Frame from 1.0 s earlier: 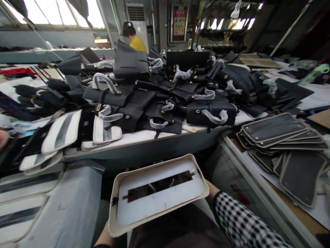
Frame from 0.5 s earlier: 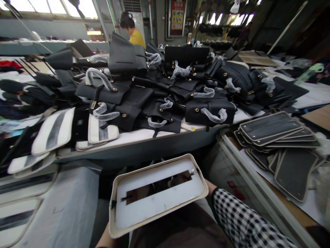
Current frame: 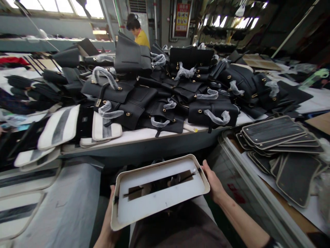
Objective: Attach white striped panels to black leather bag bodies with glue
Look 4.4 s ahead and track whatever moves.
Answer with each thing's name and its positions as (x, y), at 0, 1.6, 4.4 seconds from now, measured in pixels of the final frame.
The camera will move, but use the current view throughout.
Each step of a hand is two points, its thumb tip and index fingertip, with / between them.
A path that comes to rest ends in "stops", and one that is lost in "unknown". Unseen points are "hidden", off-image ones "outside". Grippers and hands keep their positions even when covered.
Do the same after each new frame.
left hand: (117, 189)/(130, 191) (125, 173)/(128, 178) (122, 210)/(124, 211)
right hand: (201, 163)/(193, 173) (187, 156)/(191, 164) (199, 174)/(196, 170)

